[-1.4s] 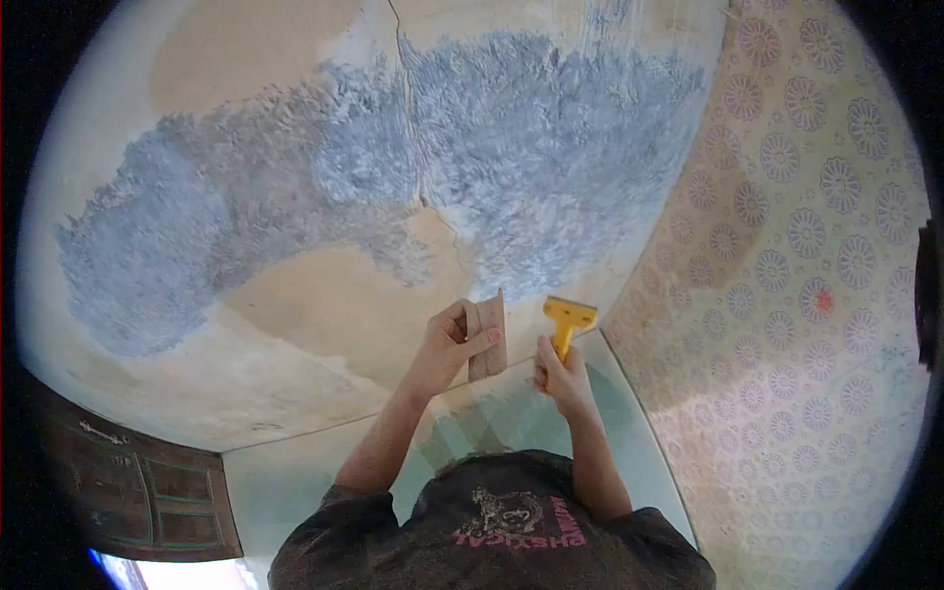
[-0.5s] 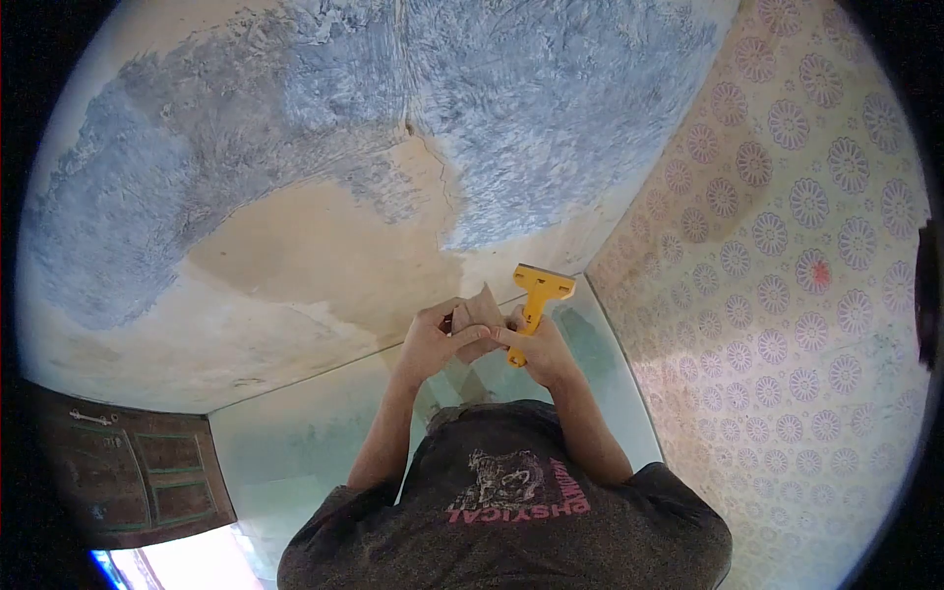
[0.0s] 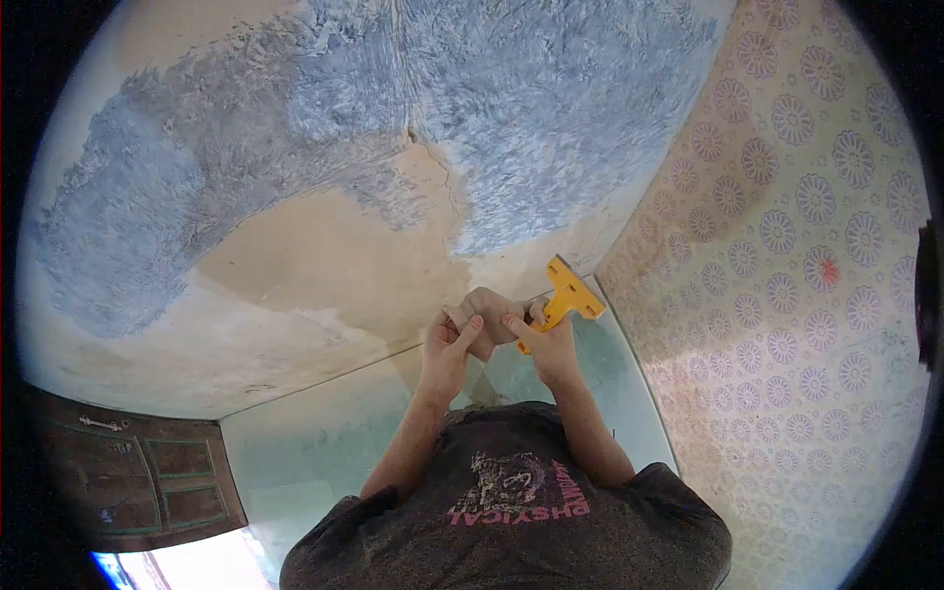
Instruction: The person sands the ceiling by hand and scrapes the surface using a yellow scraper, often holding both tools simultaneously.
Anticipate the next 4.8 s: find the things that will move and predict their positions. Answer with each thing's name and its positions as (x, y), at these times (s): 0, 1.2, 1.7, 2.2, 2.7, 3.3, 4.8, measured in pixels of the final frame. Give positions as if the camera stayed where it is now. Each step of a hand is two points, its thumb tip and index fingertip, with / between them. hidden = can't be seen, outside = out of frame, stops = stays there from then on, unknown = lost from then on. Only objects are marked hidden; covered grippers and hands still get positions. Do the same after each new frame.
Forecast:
yellow scraper: (565, 298) (543, 316) (531, 314) (500, 312) (460, 312) (444, 298) (508, 299)
folded sandpaper: (485, 320) (480, 322) (464, 334) (441, 349) (390, 333) (329, 268) (371, 48)
left hand: (476, 321)/(466, 327) (469, 329)/(468, 322) (445, 326)/(439, 319) (430, 339)/(415, 339) (378, 319)/(351, 304) (321, 270)/(334, 263) (331, 58)/(362, 21)
right hand: (509, 319)/(540, 324) (494, 334)/(523, 343) (480, 337)/(509, 342) (443, 341)/(476, 344) (403, 332)/(433, 336) (395, 324)/(423, 331) (475, 302)/(485, 319)

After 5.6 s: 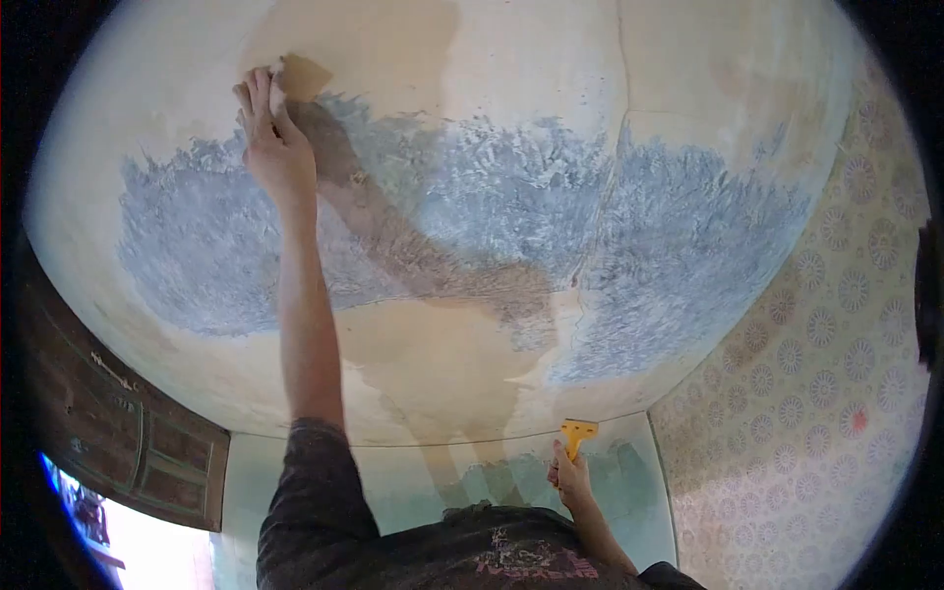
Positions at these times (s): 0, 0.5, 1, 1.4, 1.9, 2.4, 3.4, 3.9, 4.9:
yellow scraper: (575, 437) (546, 408) (548, 405) (549, 416) (587, 401) (564, 206) (535, 152) (516, 192) (481, 476)
folded sandpaper: (271, 93) (270, 119) (240, 116) (493, 240) (546, 251) (287, 204) (282, 217) (281, 220) (396, 381)
left hand: (319, 114)/(311, 75) (292, 144)/(277, 101) (271, 132)/(256, 99) (477, 240)/(505, 220) (532, 249)/(561, 233) (277, 219)/(281, 176) (274, 225)/(276, 191) (274, 226)/(276, 194) (392, 394)/(396, 374)
right hand: (554, 443)/(559, 461) (545, 413)/(535, 429) (556, 408)/(533, 421) (556, 424)/(535, 432) (582, 414)/(590, 396) (575, 244)/(574, 200) (529, 182)/(527, 140) (508, 220)/(507, 173) (481, 480)/(473, 492)

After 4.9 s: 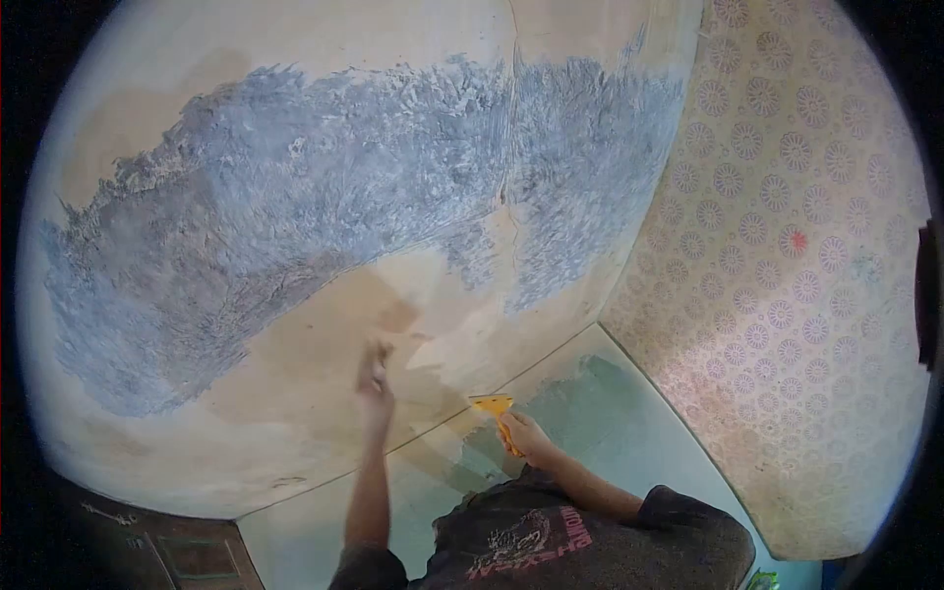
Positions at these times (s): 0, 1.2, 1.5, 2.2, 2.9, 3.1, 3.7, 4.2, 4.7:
yellow scraper: (496, 412) (484, 370) (477, 289) (470, 256) (446, 262) (420, 270) (473, 263) (470, 264) (410, 279)
folded sandpaper: (376, 355) (436, 417) (462, 332) (467, 283) (445, 287) (420, 296) (468, 287) (465, 285) (409, 304)
left hand: (378, 369)/(372, 349) (446, 396)/(451, 407) (465, 321)/(473, 319) (469, 265)/(476, 266) (443, 273)/(456, 270) (418, 282)/(432, 279) (469, 272)/(483, 277) (462, 271)/(477, 273) (406, 289)/(425, 291)
right hand: (498, 415)/(496, 431) (489, 391)/(478, 393) (491, 306)/(486, 321) (485, 252)/(498, 273) (460, 255)/(474, 272) (438, 263)/(453, 281) (484, 266)/(497, 281) (479, 261)/(492, 279) (424, 277)/(442, 290)

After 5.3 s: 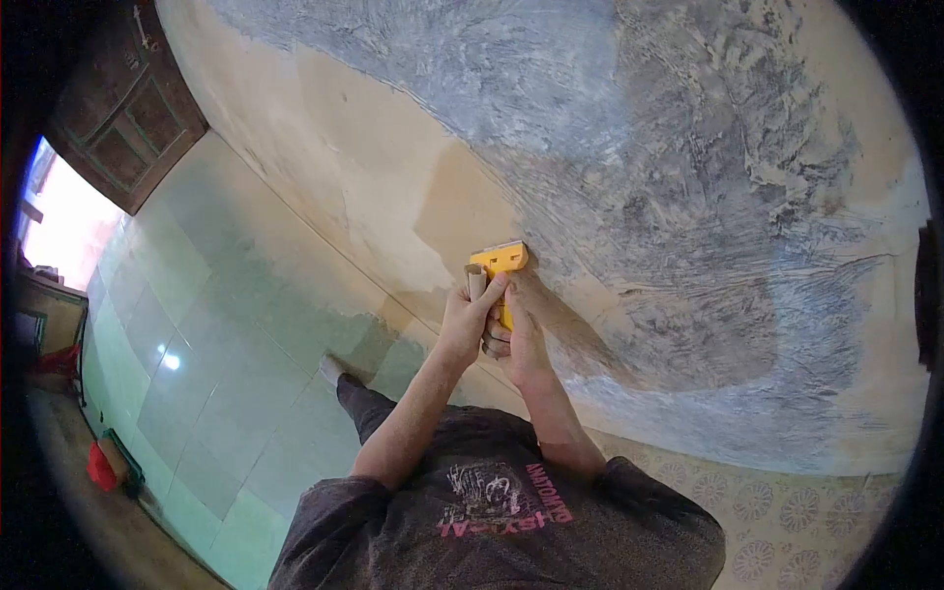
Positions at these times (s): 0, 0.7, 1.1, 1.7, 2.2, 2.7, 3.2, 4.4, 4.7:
yellow scraper: (501, 268) (493, 247) (489, 261) (512, 280) (524, 281) (487, 224) (495, 234) (525, 264) (524, 264)
folded sandpaper: (476, 282) (466, 260) (453, 277) (483, 295) (491, 287) (451, 231) (461, 244) (493, 269) (491, 268)
left hand: (497, 277)/(498, 291) (489, 251)/(488, 277) (480, 266)/(484, 279) (507, 288)/(503, 310) (509, 279)/(515, 296) (469, 216)/(482, 239) (479, 231)/(479, 266) (508, 253)/(520, 284) (508, 251)/(518, 283)
right hand: (517, 283)/(498, 313) (506, 261)/(483, 288) (510, 274)/(478, 308) (520, 303)/(492, 332) (515, 304)/(496, 315) (481, 251)/(468, 256) (496, 258)/(471, 278) (533, 283)/(513, 312) (530, 284)/(510, 310)

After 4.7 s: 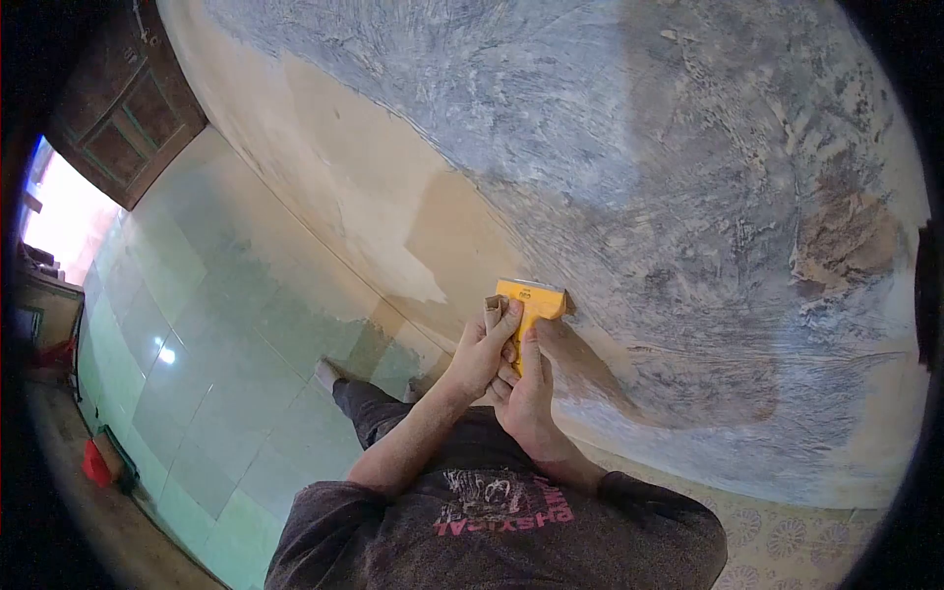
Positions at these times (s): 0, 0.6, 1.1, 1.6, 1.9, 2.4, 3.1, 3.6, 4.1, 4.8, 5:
yellow scraper: (529, 308) (530, 309) (475, 228) (473, 233) (519, 313) (531, 330) (483, 273) (462, 246) (512, 317) (504, 324) (500, 316)
folded sandpaper: (494, 313) (495, 313) (436, 242) (434, 249) (489, 326) (510, 338) (462, 285) (437, 261) (483, 324) (484, 330) (479, 321)
left hand: (513, 297)/(522, 328) (514, 302)/(522, 323) (453, 227)/(470, 255) (452, 238)/(468, 262) (503, 313)/(515, 336) (524, 327)/(528, 356) (472, 269)/(490, 295) (449, 247)/(463, 275) (504, 319)/(508, 332) (499, 320)/(506, 333) (493, 310)/(503, 326)
right hand: (534, 329)/(512, 356) (537, 327)/(516, 356) (487, 253)/(476, 283) (486, 262)/(470, 294) (527, 333)/(509, 359) (538, 349)/(520, 371) (492, 292)/(473, 301) (476, 272)/(455, 289) (536, 321)/(500, 352) (523, 328)/(491, 327) (519, 323)/(485, 323)

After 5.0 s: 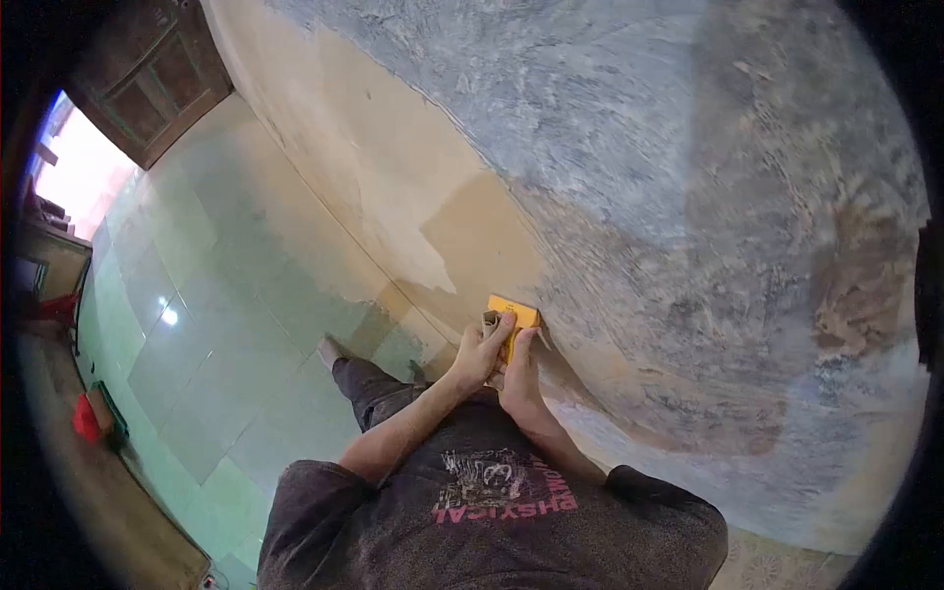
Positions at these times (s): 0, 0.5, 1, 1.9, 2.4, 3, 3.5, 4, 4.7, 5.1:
yellow scraper: (513, 319) (510, 313) (542, 344) (486, 260) (510, 315) (532, 326) (520, 306) (438, 173) (536, 313) (534, 310)
folded sandpaper: (491, 322) (487, 317) (520, 347) (464, 266) (485, 323) (511, 328) (497, 308) (407, 186) (514, 319) (510, 315)
left hand: (507, 312)/(515, 329) (507, 310)/(510, 333) (541, 343)/(540, 361) (482, 259)/(490, 276) (511, 315)/(504, 338) (536, 327)/(532, 328) (530, 307)/(528, 312) (435, 173)/(440, 210) (541, 317)/(534, 335) (538, 308)/(537, 314)
right hand: (531, 328)/(496, 324) (529, 320)/(487, 328) (565, 354)/(523, 350) (508, 268)/(470, 265) (537, 325)/(486, 325) (552, 337)/(509, 328) (543, 317)/(503, 306) (466, 180)/(410, 195) (558, 326)/(512, 335) (558, 322)/(510, 326)

